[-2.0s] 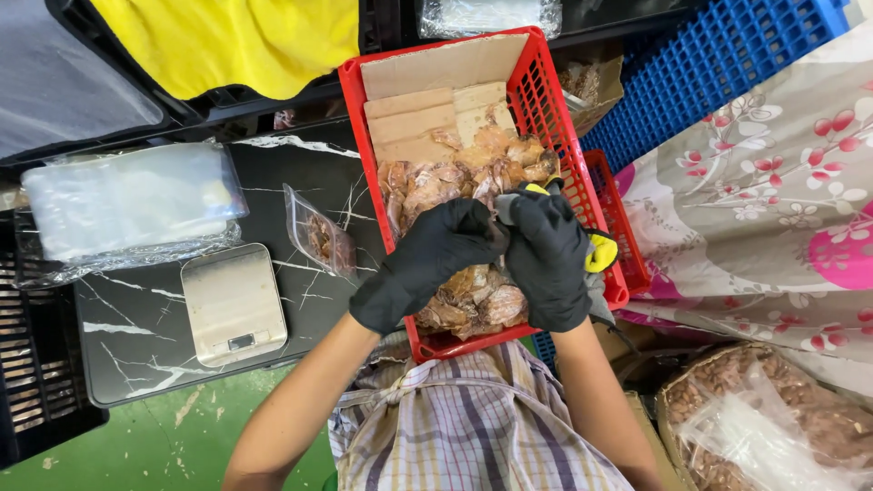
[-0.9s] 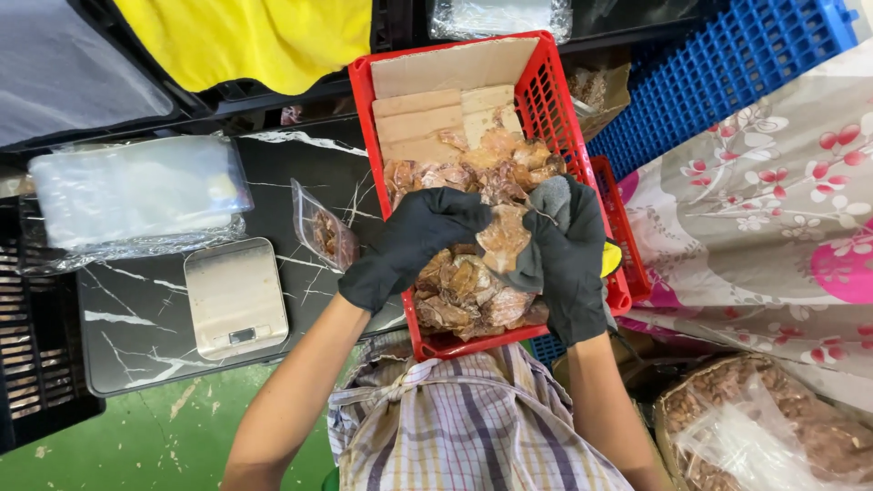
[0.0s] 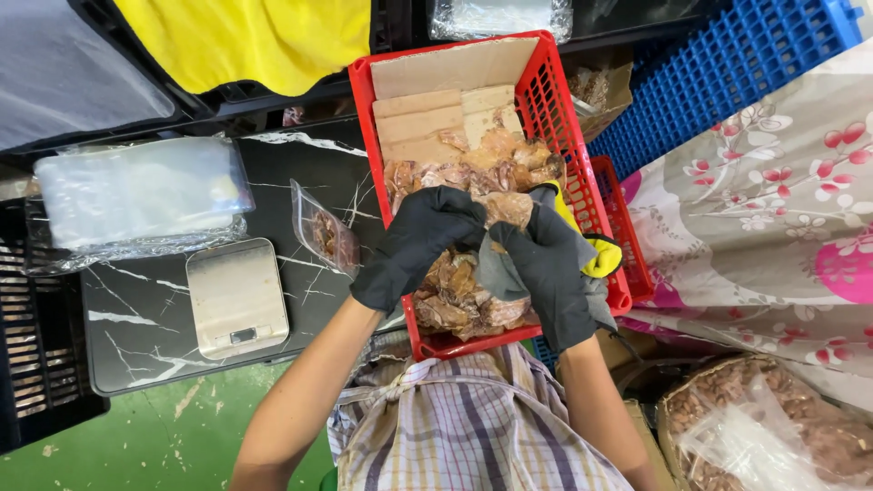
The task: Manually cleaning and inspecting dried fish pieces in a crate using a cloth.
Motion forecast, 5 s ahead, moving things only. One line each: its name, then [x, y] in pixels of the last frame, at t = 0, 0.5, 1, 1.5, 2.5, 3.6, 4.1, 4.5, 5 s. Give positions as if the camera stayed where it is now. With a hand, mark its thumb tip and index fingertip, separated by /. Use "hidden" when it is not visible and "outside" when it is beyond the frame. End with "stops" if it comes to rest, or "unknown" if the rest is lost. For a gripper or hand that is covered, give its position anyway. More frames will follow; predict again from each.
flat tan dried fish piece: [506, 211] [506, 215] [504, 209] [495, 212] [479, 182] [575, 180] hidden hidden hidden
left hand: [479, 223]/[476, 204] [473, 210]/[468, 197] [480, 198]/[470, 195] [480, 214]/[468, 219] [474, 176]/[465, 178] [585, 179]/[562, 173] [536, 135]/[525, 126] [448, 207]/[447, 207] [488, 160]/[486, 161]
right hand: [493, 226]/[506, 202] [487, 233]/[496, 216] [512, 266]/[522, 221] [493, 229]/[505, 225] [495, 209]/[488, 193] [551, 200]/[544, 192] [600, 208]/[614, 189] [573, 199]/[576, 185] [500, 216]/[508, 200]

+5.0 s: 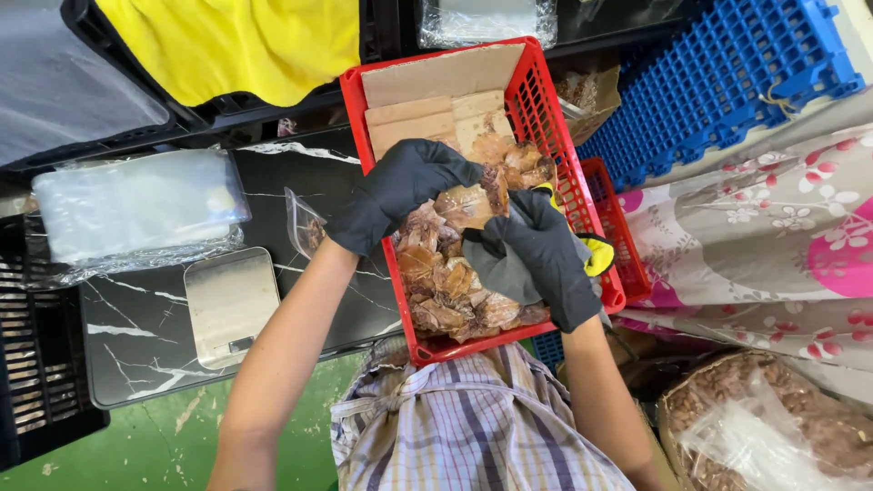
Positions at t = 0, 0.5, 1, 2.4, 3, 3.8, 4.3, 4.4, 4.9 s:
gray and yellow cloth: [532, 256] [522, 263] [567, 259] [532, 258] [533, 257] [537, 248] [541, 246] [539, 245] [553, 251]
broad tan dried fish piece: [465, 206] [466, 221] [478, 205] [473, 212] [477, 241] [472, 254] [450, 229] [454, 231] [458, 242]
left hand: [475, 165]/[473, 167] [474, 194]/[470, 198] [492, 150]/[479, 152] [471, 210]/[456, 165] [483, 229]/[476, 197] [456, 214]/[455, 206] [436, 205]/[447, 194] [448, 222]/[452, 200] [455, 218]/[456, 214]
right hand: [489, 220]/[497, 204] [484, 212]/[494, 189] [480, 203]/[477, 191] [490, 194]/[500, 188] [476, 228]/[478, 221] [487, 240]/[486, 227] [439, 266]/[439, 245] [452, 260]/[450, 240] [490, 224]/[487, 204]

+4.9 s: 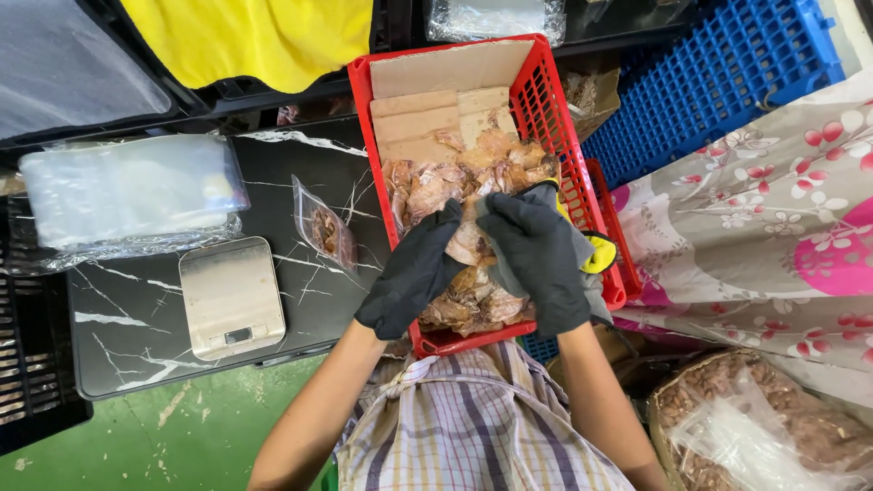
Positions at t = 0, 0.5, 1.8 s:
broad tan dried fish piece: [467, 235] [591, 170] hidden
left hand: [463, 211]/[463, 207] [574, 178]/[573, 148] [485, 210]/[492, 207]
right hand: [500, 217]/[497, 197] [537, 247]/[542, 236] [495, 247]/[498, 226]

